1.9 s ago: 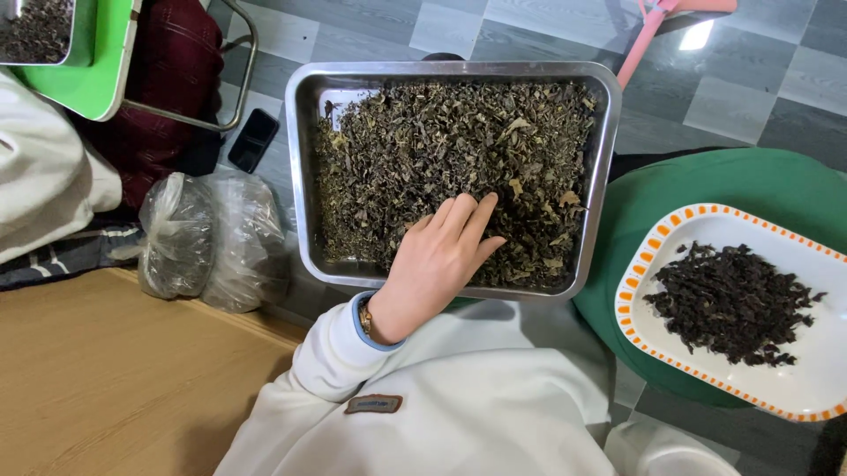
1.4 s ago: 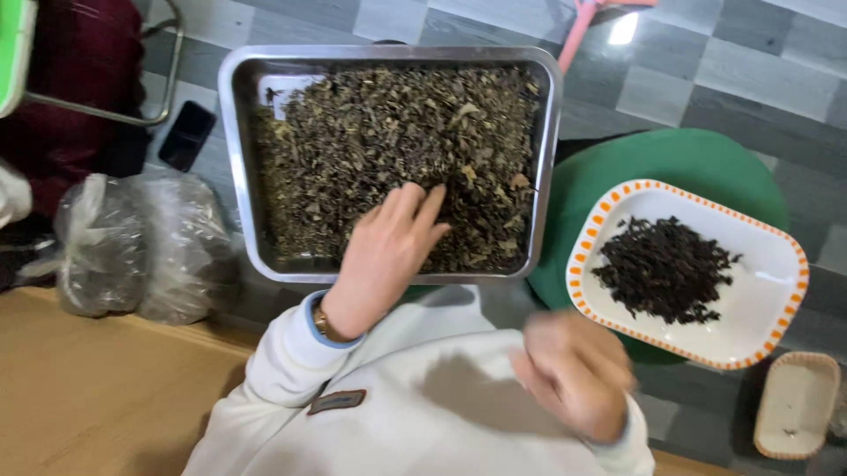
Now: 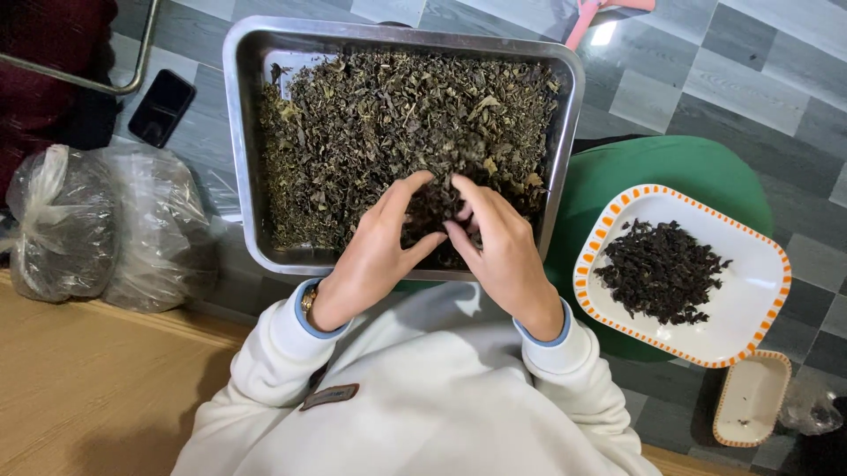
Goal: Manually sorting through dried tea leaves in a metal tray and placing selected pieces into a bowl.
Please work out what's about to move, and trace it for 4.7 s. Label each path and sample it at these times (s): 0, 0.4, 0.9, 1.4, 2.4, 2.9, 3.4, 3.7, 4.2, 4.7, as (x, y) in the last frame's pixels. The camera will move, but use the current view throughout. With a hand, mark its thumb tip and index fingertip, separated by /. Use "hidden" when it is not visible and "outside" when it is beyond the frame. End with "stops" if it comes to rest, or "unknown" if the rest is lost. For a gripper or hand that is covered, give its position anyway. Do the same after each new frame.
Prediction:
left hand: (437, 229)/(430, 182) (434, 221)/(431, 176) (425, 214)/(423, 174) (390, 196)/(388, 162) (407, 216)/(402, 212) (420, 222)/(415, 218) (435, 228)/(431, 219) (437, 227)/(435, 214) (444, 231)/(435, 220) (445, 231)/(438, 220)
right hand: (445, 225)/(451, 180) (445, 218)/(452, 171) (444, 220)/(451, 175) (463, 215)/(465, 200) (436, 191)/(449, 197) (458, 212)/(461, 216) (593, 290)/(603, 291) (636, 288)/(650, 280) (446, 159)/(456, 144) (451, 152)/(457, 153)

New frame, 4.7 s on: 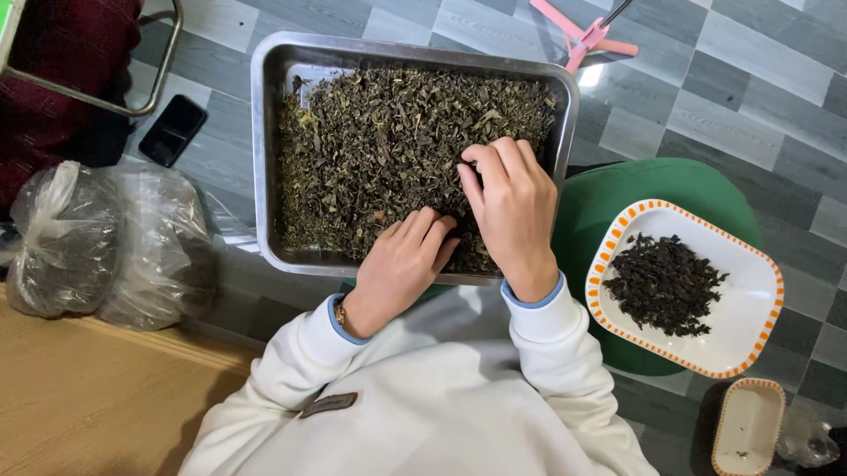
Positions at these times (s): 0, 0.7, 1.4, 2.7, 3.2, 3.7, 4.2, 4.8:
left hand: (453, 234)/(448, 223) (441, 217)/(442, 184) (409, 215)/(432, 198) (420, 168)/(431, 161) (429, 154)/(436, 151) (437, 192)/(442, 174) (456, 252)/(470, 239) (465, 261)/(468, 257)
right hand: (462, 160)/(468, 160) (711, 317)/(724, 313) (698, 321)/(711, 321) (649, 316)/(662, 311) (653, 320)/(665, 315) (632, 309)/(645, 305) (518, 281)/(532, 270) (468, 244)/(466, 247)

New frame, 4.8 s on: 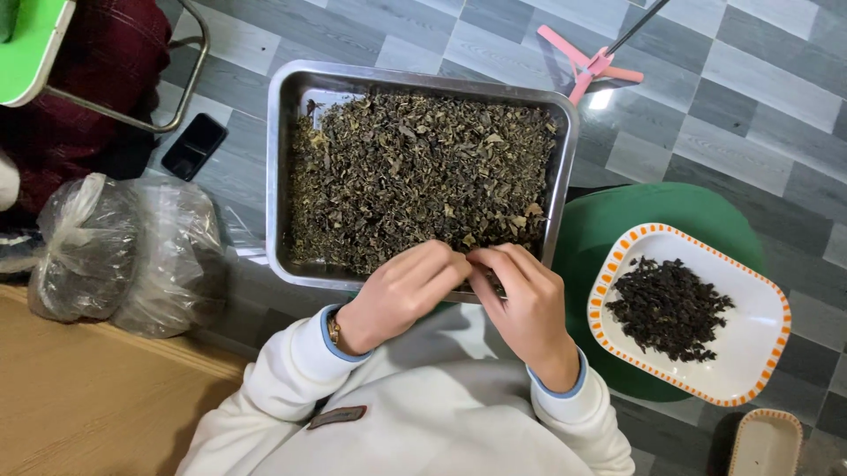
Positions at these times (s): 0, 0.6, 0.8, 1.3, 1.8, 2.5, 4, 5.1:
left hand: (468, 272)/(470, 269) (420, 149)/(419, 145) (415, 150)/(425, 142) (411, 158)/(423, 146) (470, 259)/(477, 253) (454, 247)/(460, 243) (368, 206)/(371, 181) (388, 199)/(390, 180)
right hand: (472, 256)/(469, 259) (696, 322)/(694, 310) (731, 338)/(735, 331) (644, 314)/(648, 304) (483, 273)/(485, 256) (467, 249)/(462, 248) (688, 315)/(707, 317) (658, 318)/(667, 318)

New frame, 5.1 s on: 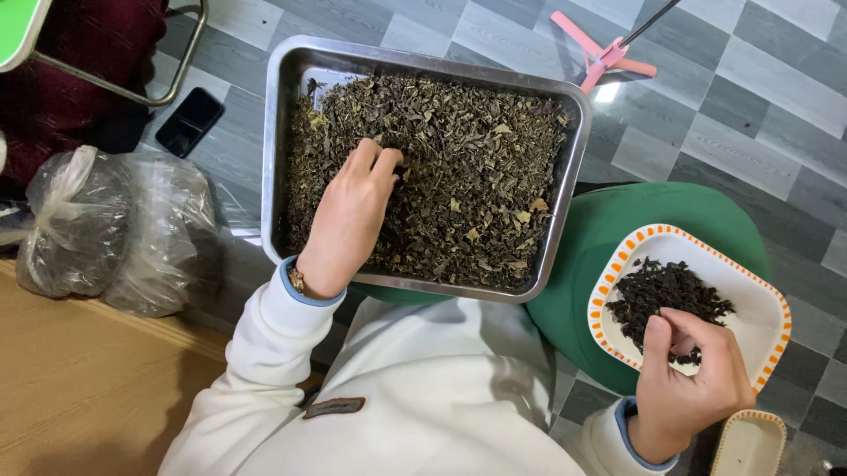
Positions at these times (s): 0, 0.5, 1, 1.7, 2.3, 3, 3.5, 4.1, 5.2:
small dried tea leaf piece: hidden hidden (457, 205) (470, 220) hidden hidden hidden hidden hidden
left hand: (393, 181)/(396, 162) (400, 190)/(394, 173) (444, 214)/(457, 211) (456, 224)/(463, 216) (500, 244)/(518, 239) (463, 244)/(493, 194) (432, 215)/(467, 190) (412, 156)/(453, 119) (398, 139)/(424, 95)
right hand: (660, 316)/(669, 317) (601, 297)/(617, 297) (438, 224)/(457, 211) (488, 222)/(479, 221) (501, 240)/(501, 237) (707, 326)/(723, 313) (688, 319)/(699, 310) (681, 318)/(689, 307) (660, 321)/(668, 312)

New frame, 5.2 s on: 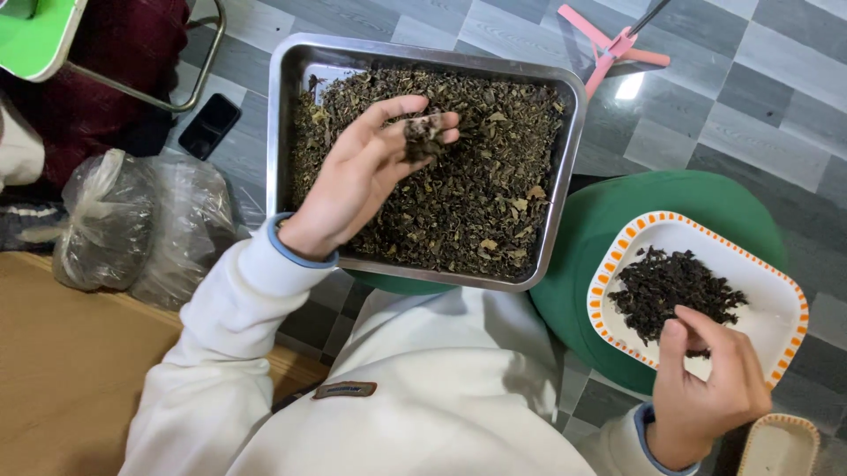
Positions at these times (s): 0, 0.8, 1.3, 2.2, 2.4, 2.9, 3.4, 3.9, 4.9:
left hand: (398, 143)/(423, 100) (412, 167)/(422, 142) (471, 188)/(474, 188) (443, 191)/(444, 193) (422, 182)/(420, 159) (411, 253)/(397, 194) (432, 244)/(416, 174) (433, 234)/(420, 173) (425, 222)/(427, 172)
right hand: (676, 323)/(684, 313) (615, 309)/(623, 305) (618, 315)/(630, 312) (582, 307)/(589, 295) (526, 295)/(536, 275) (475, 263)/(488, 210) (449, 253)/(462, 189) (445, 233)/(458, 179) (462, 214)/(461, 188)

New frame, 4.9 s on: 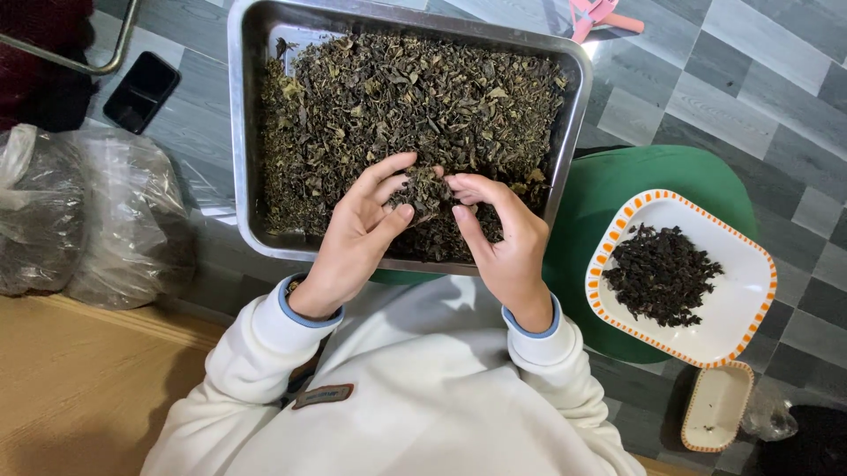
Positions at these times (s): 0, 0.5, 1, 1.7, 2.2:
left hand: (415, 209)/(417, 153) (421, 215)/(422, 159) (391, 197)/(405, 158) (407, 191)/(415, 172) (432, 201)/(433, 185)
right hand: (457, 200)/(457, 173) (464, 196)/(460, 187) (479, 202)/(474, 195) (480, 208)/(475, 207) (485, 205)/(481, 215)

